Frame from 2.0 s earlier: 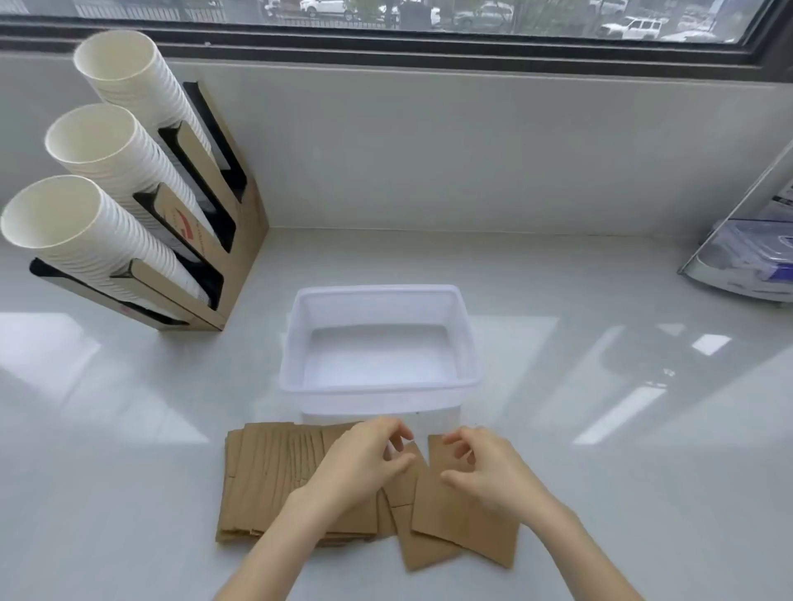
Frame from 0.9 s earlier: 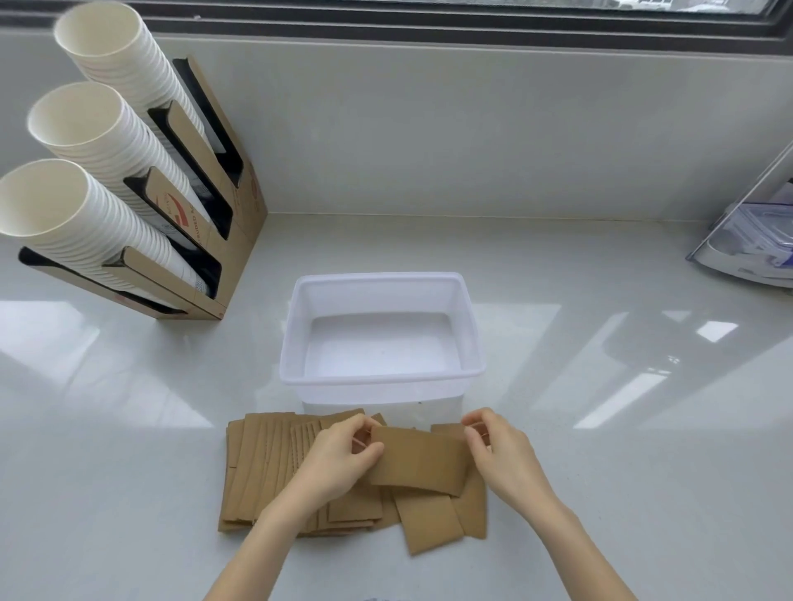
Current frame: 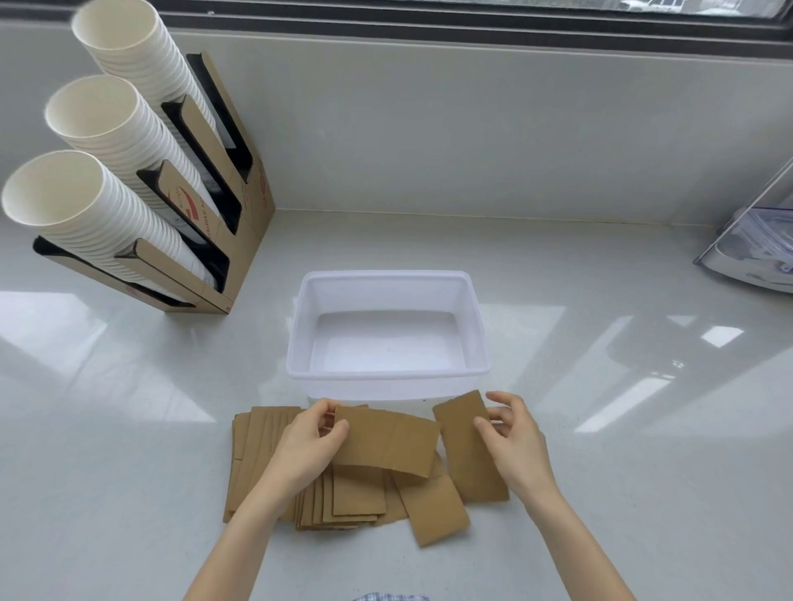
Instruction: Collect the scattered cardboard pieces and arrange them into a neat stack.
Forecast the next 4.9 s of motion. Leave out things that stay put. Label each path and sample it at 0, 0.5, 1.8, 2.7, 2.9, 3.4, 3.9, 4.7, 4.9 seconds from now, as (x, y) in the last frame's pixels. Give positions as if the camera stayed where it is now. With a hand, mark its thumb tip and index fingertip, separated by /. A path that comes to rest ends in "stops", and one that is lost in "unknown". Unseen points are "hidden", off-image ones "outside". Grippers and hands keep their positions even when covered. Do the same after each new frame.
brown cardboard sleeve: (471, 447) (426, 443) (351, 435) (366, 483) (368, 488) hidden hidden hidden hidden
brown cardboard sleeve: (429, 498) (429, 498) (424, 475) (386, 450) (379, 450) (374, 450) (375, 448) (376, 451) (369, 452)
left hand: (346, 415)/(354, 414) (362, 417)/(375, 416) (319, 416)/(319, 397) (344, 414)/(353, 406) (360, 419)/(361, 404) (358, 420)/(365, 402) (363, 416)/(370, 396) (282, 426)/(239, 402) (295, 433)/(225, 418)
right hand: (477, 413)/(480, 390) (423, 406)/(403, 390) (419, 472)/(436, 445) (399, 419)/(383, 398) (389, 419)/(382, 397) (374, 445)/(381, 411) (386, 436)/(375, 417) (391, 443)/(386, 436) (384, 442)/(388, 428)

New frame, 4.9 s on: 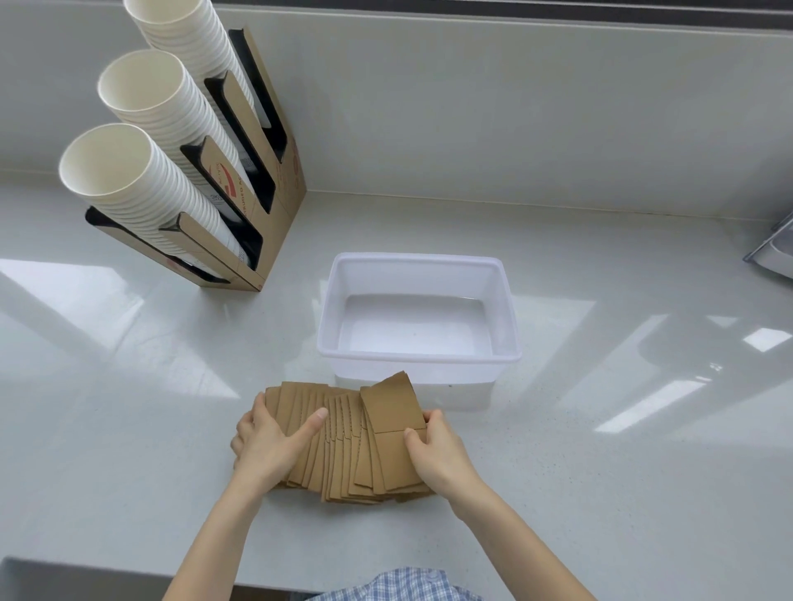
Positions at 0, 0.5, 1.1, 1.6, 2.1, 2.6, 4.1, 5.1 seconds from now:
stack of brown cardboard sleeves: (344, 441) (347, 438) (333, 443) (325, 440) (310, 442) (317, 444) (307, 435) (424, 426)
brown cardboard sleeve: (434, 483) (434, 483) (434, 483) (434, 483) (393, 445) (395, 439) hidden hidden
left hand: (323, 409)/(256, 390) (347, 414)/(289, 389) (344, 414)/(310, 395) (344, 413)/(342, 407) (318, 413)/(317, 407) (332, 412)/(322, 406) (313, 413)/(316, 396) (403, 463)/(384, 379)
right hand: (409, 424)/(413, 411) (375, 418)/(398, 403) (341, 424)/(361, 395) (336, 421)/(344, 399) (389, 447)/(417, 408) (406, 424)/(411, 398) (322, 470)/(368, 412) (442, 458)/(481, 382)

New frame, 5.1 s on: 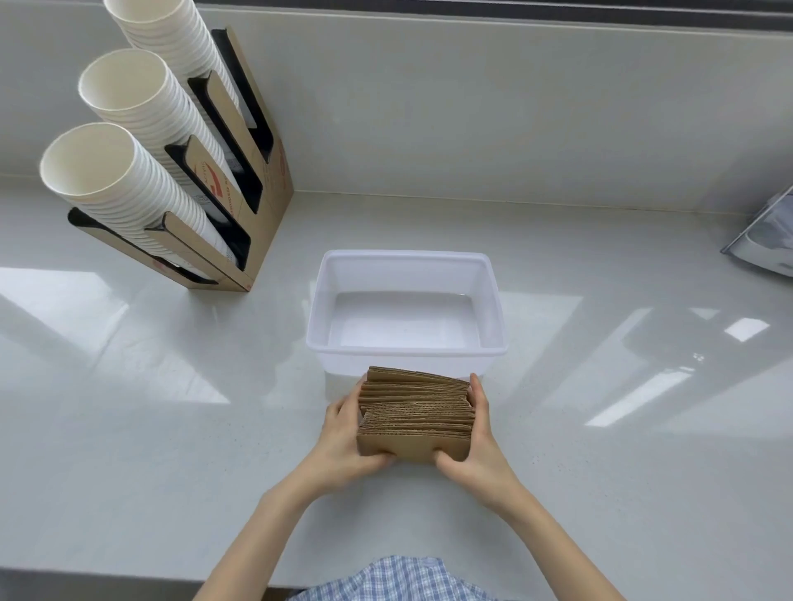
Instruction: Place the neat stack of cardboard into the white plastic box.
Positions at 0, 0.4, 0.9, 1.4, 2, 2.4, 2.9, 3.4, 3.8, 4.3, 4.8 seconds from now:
stack of brown cardboard sleeves: (415, 415) (415, 421) (415, 418) (416, 415) (416, 412) (420, 408) (409, 372) (388, 300) (376, 272) (361, 304) (351, 316)
left hand: (396, 456)/(376, 374) (398, 461)/(362, 375) (401, 450)/(380, 379) (395, 451)/(374, 377) (403, 451)/(374, 369) (398, 444)/(388, 372) (382, 375)/(384, 324) (369, 281)/(372, 268) (339, 238)/(336, 238) (324, 287)/(326, 281) (318, 296)/(336, 285)
right hand: (434, 450)/(471, 374) (426, 453)/(475, 372) (432, 447)/(465, 369) (435, 447)/(462, 367) (438, 445)/(462, 373) (440, 437)/(453, 361) (429, 393)/(434, 352) (400, 322)/(402, 303) (380, 284)/(383, 291) (356, 307)/(361, 327) (346, 287)/(364, 317)

